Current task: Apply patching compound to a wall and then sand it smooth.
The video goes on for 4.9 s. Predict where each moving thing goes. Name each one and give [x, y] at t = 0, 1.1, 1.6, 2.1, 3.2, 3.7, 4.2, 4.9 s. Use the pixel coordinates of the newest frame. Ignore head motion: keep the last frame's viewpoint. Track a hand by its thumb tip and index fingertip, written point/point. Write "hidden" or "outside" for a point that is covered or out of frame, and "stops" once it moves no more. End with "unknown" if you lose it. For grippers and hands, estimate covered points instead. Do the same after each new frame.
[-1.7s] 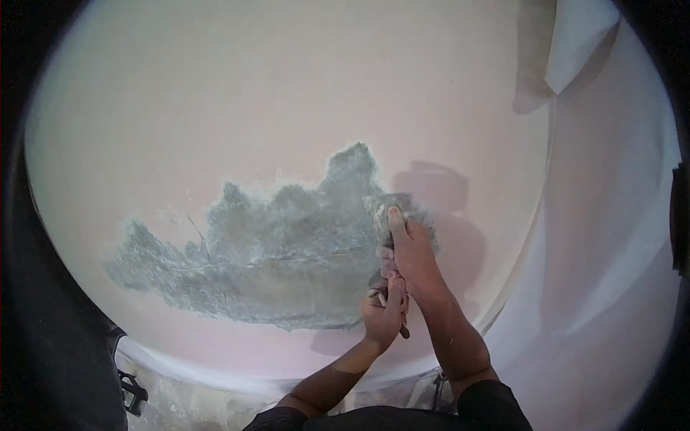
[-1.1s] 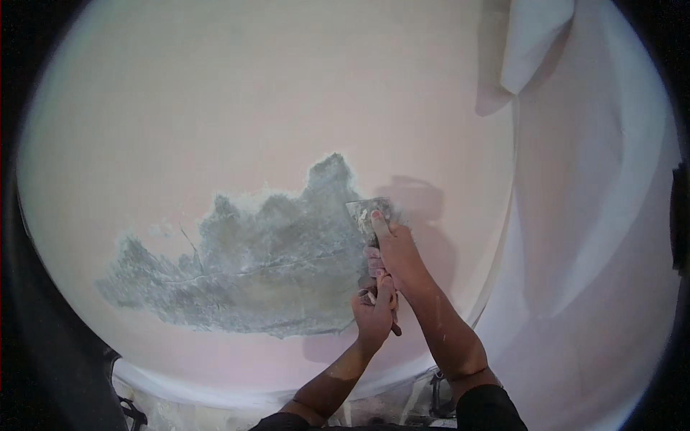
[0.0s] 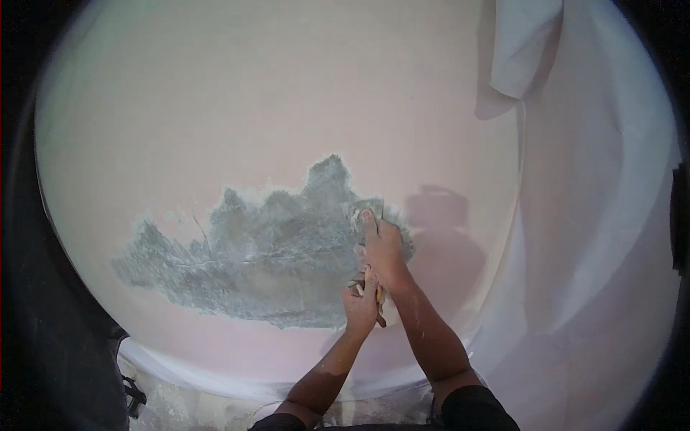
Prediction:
putty knife with orange handle: [370, 244] [370, 247] [386, 316] [400, 192] [351, 308] [340, 301] [331, 310] [322, 306]
folded sandpaper pad: [356, 284] [354, 286] hidden hidden hidden hidden [272, 392] [235, 259]
left hand: [370, 272]/[376, 288] [370, 278]/[372, 290] [373, 336]/[380, 349] [370, 390]/[370, 385] [364, 395]/[363, 392] [351, 423]/[354, 418] [281, 404]/[280, 390] [246, 271]/[235, 246]
right hand: [365, 213]/[359, 237] [366, 218]/[360, 240] [376, 324]/[379, 315] [404, 231]/[397, 179] [346, 330]/[350, 299] [339, 325]/[335, 289] [325, 330]/[331, 316] [322, 327]/[325, 322]

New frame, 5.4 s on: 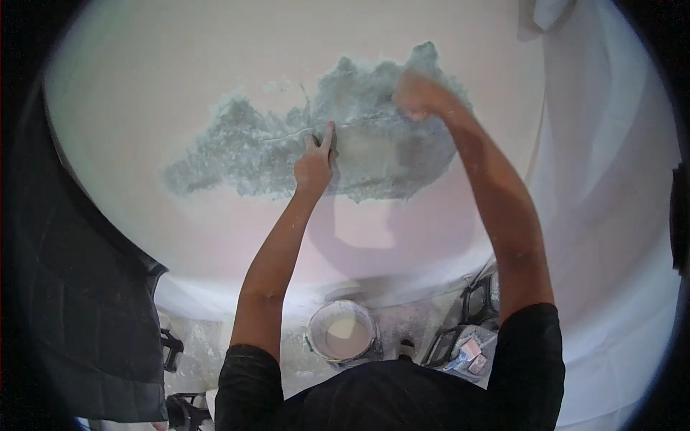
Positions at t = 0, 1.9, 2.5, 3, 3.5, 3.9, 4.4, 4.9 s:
putty knife with orange handle: [405, 95] [356, 179] [354, 183] [340, 151] [320, 170] [312, 181] [296, 222] [276, 242]
folded sandpaper pad: [320, 147] [310, 169] [299, 166] [293, 190] [279, 210] [280, 211] [286, 237] [293, 243]
left hand: [329, 155]/[329, 123] [321, 169]/[322, 142] [308, 173]/[295, 142] [302, 200]/[294, 169] [284, 217]/[280, 188] [285, 220]/[277, 189] [287, 219]/[299, 220] [272, 229]/[284, 227]
right hand: [414, 111]/[412, 108] [361, 190]/[365, 188] [352, 196]/[358, 203] [339, 168]/[339, 146] [321, 187]/[320, 163] [309, 198]/[309, 174] [294, 235]/[304, 217] [301, 256]/[297, 248]

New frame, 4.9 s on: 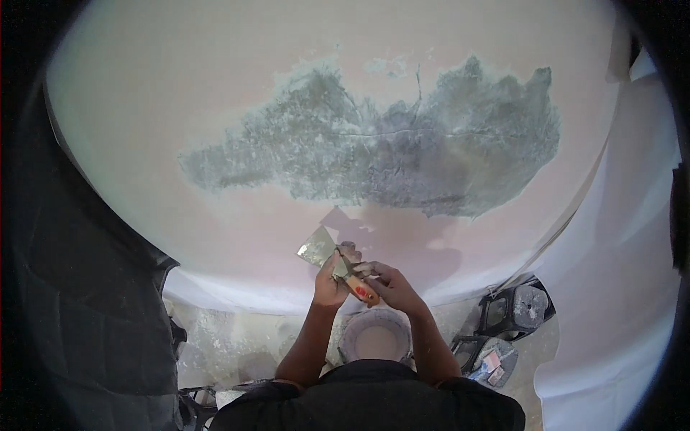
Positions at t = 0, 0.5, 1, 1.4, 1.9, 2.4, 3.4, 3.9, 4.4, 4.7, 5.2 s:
putty knife with orange handle: [336, 267] [355, 288] [344, 278] [386, 291] [386, 312] [401, 319] [455, 326] [534, 349] [486, 364] [488, 358] [491, 357]
folded sandpaper pad: [357, 267] [372, 293] [395, 283] [414, 289] [415, 304] [434, 322] [503, 323] [550, 364] [499, 375] [486, 368] [491, 376]
left hand: [332, 250]/[347, 249] [352, 270]/[365, 268] [344, 265]/[357, 274] [389, 276]/[391, 291] [395, 300]/[391, 309] [414, 310]/[408, 320] [455, 316]/[464, 318] [537, 348]/[534, 347] [487, 368]/[485, 366] [485, 361]/[486, 355] [490, 366]/[487, 363]
right hand: [365, 283]/[358, 272] [364, 312]/[361, 293] [393, 300]/[399, 298] [415, 305]/[420, 302] [417, 320]/[423, 320] [434, 339]/[441, 338] [503, 338]/[507, 336] [543, 372]/[546, 373] [494, 376]/[497, 377] [484, 367]/[487, 369] [489, 376]/[492, 376]

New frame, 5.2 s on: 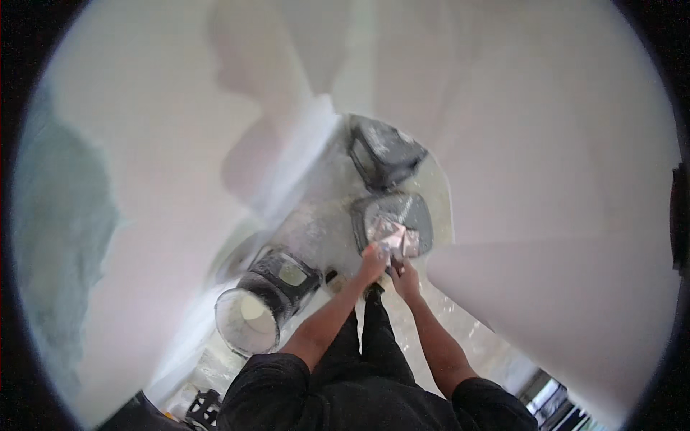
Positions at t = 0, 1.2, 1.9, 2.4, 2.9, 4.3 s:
folded sandpaper pad: [397, 264] [76, 319] [53, 225] [75, 248] [63, 235] hidden
left hand: [387, 251]/[385, 246] [84, 328]/[71, 321] [56, 297]/[43, 291] [57, 299]/[49, 296] [58, 297]/[52, 295] [60, 301]/[54, 301]
right hand: [392, 267]/[398, 264] [85, 315]/[71, 309] [65, 239]/[54, 231] [73, 224]/[68, 224] [75, 240]/[60, 235] unknown

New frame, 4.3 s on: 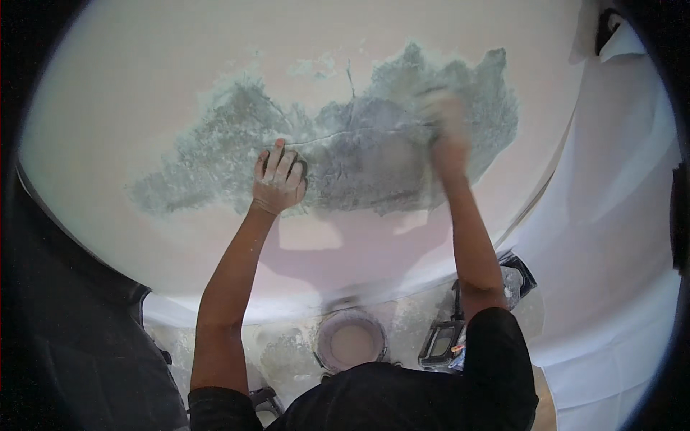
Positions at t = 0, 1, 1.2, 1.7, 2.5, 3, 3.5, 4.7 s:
folded sandpaper pad: [438, 111] [298, 155] [372, 153] [389, 147] [354, 136] [396, 137] [403, 183] [245, 219]
left hand: [297, 173]/[295, 164] [193, 172]/[185, 157] [189, 175]/[178, 160] [204, 167]/[192, 153] [193, 170]/[187, 160] [192, 168]/[187, 158] [192, 172]/[185, 162] [195, 174]/[187, 164]
right hand: [436, 127]/[436, 105] [299, 173]/[299, 158] [370, 152]/[376, 130] [388, 146]/[398, 133] [351, 158]/[354, 141] [370, 157]/[374, 141] [376, 193]/[385, 184] [276, 217]/[268, 197]

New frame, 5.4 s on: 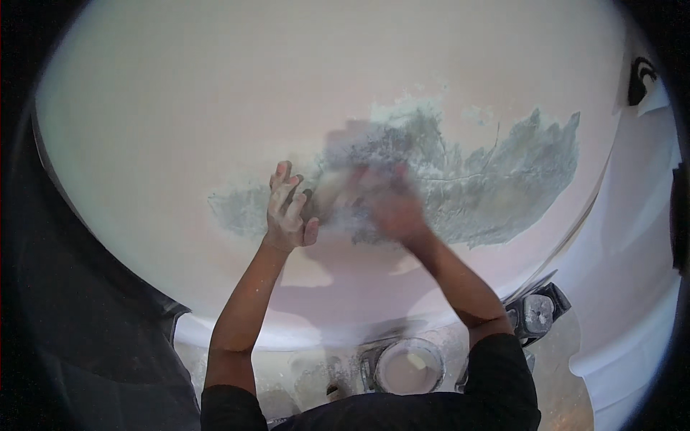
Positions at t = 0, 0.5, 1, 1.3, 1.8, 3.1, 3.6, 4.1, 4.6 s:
folded sandpaper pad: [350, 189] [371, 144] [396, 136] [449, 167] [352, 236] [249, 226] [259, 215] [266, 220] [272, 213]
left hand: [315, 216]/[305, 190] [324, 219]/[316, 189] [321, 224]/[312, 195] [328, 222]/[318, 183] [326, 222]/[325, 188] [239, 260]/[222, 233] [252, 242]/[251, 233] [262, 238]/[260, 221] [276, 235]/[260, 213]
right hand: [382, 188]/[373, 167] [399, 169]/[387, 149] [390, 179]/[385, 164] [412, 214]/[412, 197] [384, 234]/[379, 217] [281, 232]/[282, 211] [283, 233]/[269, 207] [285, 236]/[271, 213] [277, 239]/[267, 213]

